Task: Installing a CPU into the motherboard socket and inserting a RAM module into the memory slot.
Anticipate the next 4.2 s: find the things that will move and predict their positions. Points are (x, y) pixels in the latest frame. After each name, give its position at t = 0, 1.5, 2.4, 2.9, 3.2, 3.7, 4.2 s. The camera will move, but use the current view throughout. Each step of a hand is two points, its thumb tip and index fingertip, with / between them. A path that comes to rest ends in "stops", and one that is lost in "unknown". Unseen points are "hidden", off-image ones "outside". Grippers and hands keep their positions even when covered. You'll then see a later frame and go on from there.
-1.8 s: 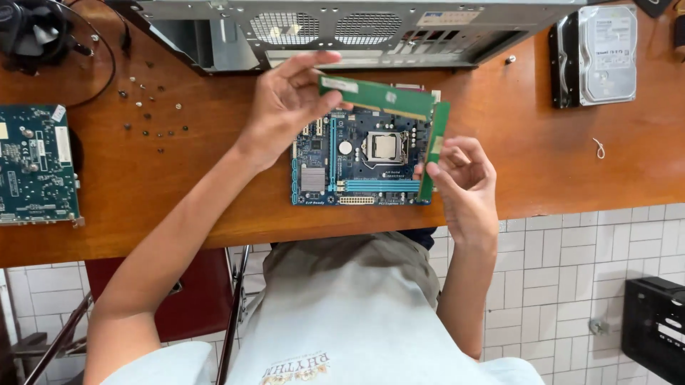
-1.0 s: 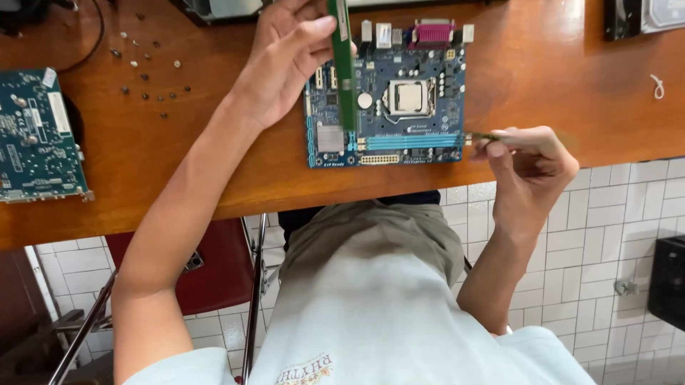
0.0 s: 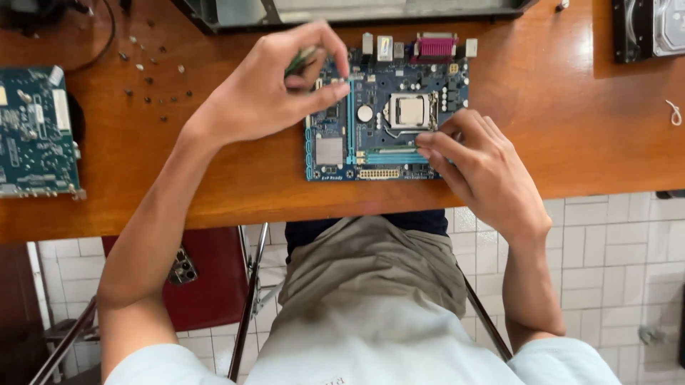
green RAM stick with white labels: (303, 60) (301, 126) (307, 130) stops
left hand: (349, 88)/(344, 77) (352, 129)/(344, 150) (363, 141)/(354, 148) (360, 136)/(354, 149) (360, 135)/(355, 146) (363, 141)/(360, 144) (362, 141)/(355, 146)
right hand: (426, 152)/(423, 140) (424, 152)/(420, 145) (422, 151)/(420, 141) (425, 150)/(421, 142) (428, 150)/(422, 141) (429, 150)/(423, 139) (483, 150)/(486, 137)

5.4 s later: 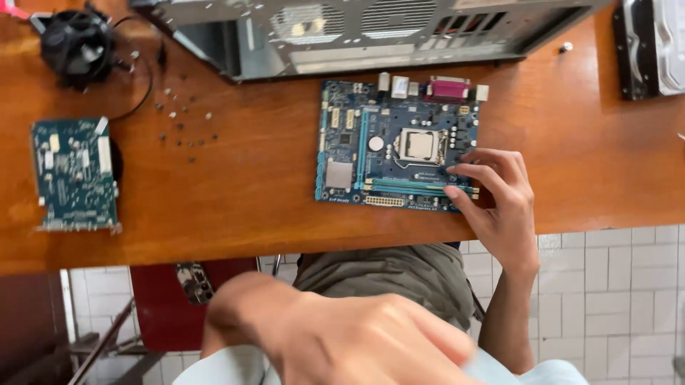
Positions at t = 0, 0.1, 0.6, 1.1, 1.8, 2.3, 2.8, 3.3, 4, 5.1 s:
green RAM stick with small yellowish sticker: (420, 186) (418, 184) (419, 181) (419, 181) (405, 176) (412, 176) (413, 176) (410, 175) (412, 178) (420, 171)
green RAM stick with white labels: hidden hidden hidden hidden (317, 148) (323, 146) (323, 147) (321, 149) (319, 163) (259, 187)
right hand: (446, 185)/(449, 170) (441, 189)/(446, 172) (422, 207)/(448, 166) (427, 203)/(455, 162) (424, 198)/(440, 164) (432, 195)/(446, 161) (440, 196)/(445, 163) (442, 190)/(440, 166) (438, 189)/(446, 163) (393, 202)/(401, 171)

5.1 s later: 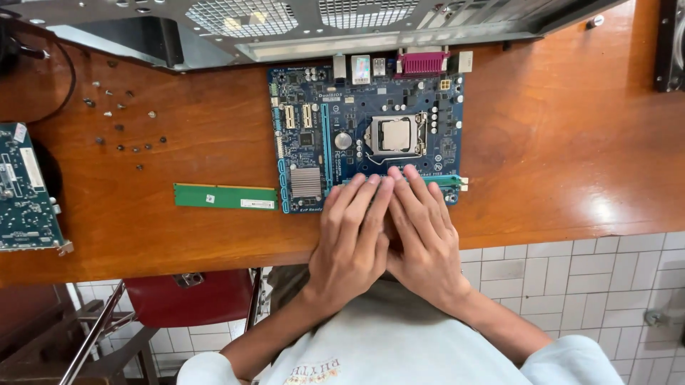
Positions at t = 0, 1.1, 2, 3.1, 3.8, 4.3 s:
green RAM stick with white labels: (225, 197) (225, 197) (225, 197) (225, 197) (231, 228) (364, 241)
left hand: (378, 222)/(392, 186) (402, 232)/(398, 189) (435, 226)/(438, 170) (266, 232)/(253, 193) (246, 237)/(220, 211) (363, 259)/(322, 214)
right hand: (375, 216)/(384, 182) (407, 226)/(402, 193) (436, 211)/(433, 179) (485, 248)/(476, 245) (431, 253)/(436, 260) (370, 259)/(373, 230)

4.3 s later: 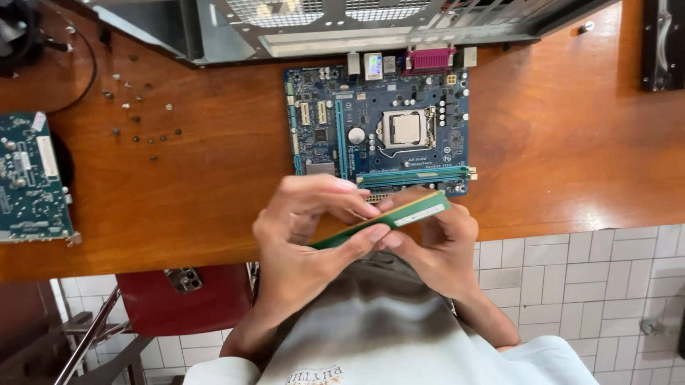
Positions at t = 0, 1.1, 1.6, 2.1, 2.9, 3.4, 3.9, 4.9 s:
green RAM stick with white labels: (380, 222) (411, 241) (419, 202) (415, 193) (415, 188) (418, 187) (416, 183) (417, 178)
left hand: (384, 232)/(346, 187) (396, 236)/(393, 211) (383, 219)/(383, 198) (370, 215)/(372, 210) (370, 209)/(371, 204) (368, 203)/(372, 199) (360, 195)/(369, 194) (381, 206)/(393, 201)
right hand: (387, 238)/(388, 212) (429, 255)/(443, 239) (455, 200)/(448, 197) (457, 186)/(441, 188) (450, 184)/(438, 185) (460, 187)/(487, 168) (476, 176)/(480, 174) (383, 217)/(385, 180)

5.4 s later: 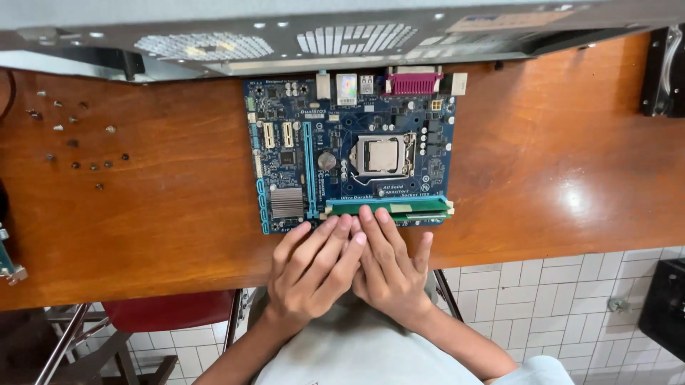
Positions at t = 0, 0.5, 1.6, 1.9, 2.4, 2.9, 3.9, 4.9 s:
left hand: (350, 245)/(362, 238) (357, 245)/(364, 236) (412, 247)/(430, 203) (417, 248)/(431, 203) (405, 256)/(431, 208) (418, 247)/(427, 202) (426, 254)/(430, 198) (422, 260)/(429, 212)
right hand: (356, 257)/(352, 224) (355, 260)/(356, 222) (410, 243)/(428, 201) (412, 240)/(430, 201) (402, 247)/(430, 204) (412, 245)/(431, 205) (428, 253)/(429, 206) (422, 255)/(430, 214)

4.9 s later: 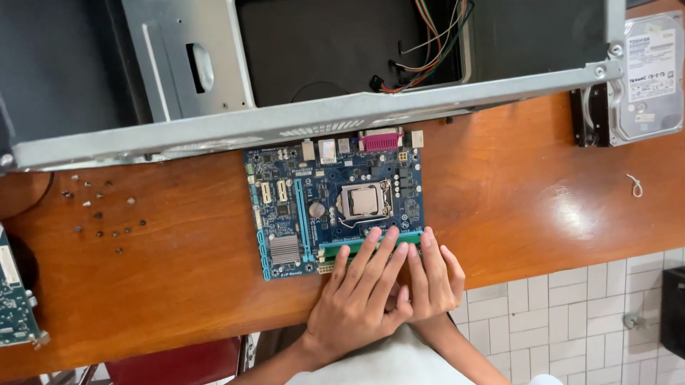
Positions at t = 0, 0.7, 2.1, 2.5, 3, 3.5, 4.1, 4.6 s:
left hand: (405, 289)/(406, 245) (339, 286)/(341, 262) (350, 281)/(337, 248) (354, 284)/(335, 244) (354, 291)/(335, 248) (342, 296)/(343, 261) (338, 293)/(338, 250) (346, 290)/(334, 253)
right hand: (406, 285)/(410, 247) (384, 293)/(383, 256) (392, 292)/(383, 261) (386, 287)/(379, 264) (359, 284)/(377, 268) (365, 291)/(388, 242) (354, 295)/(377, 243) (367, 291)/(382, 254)

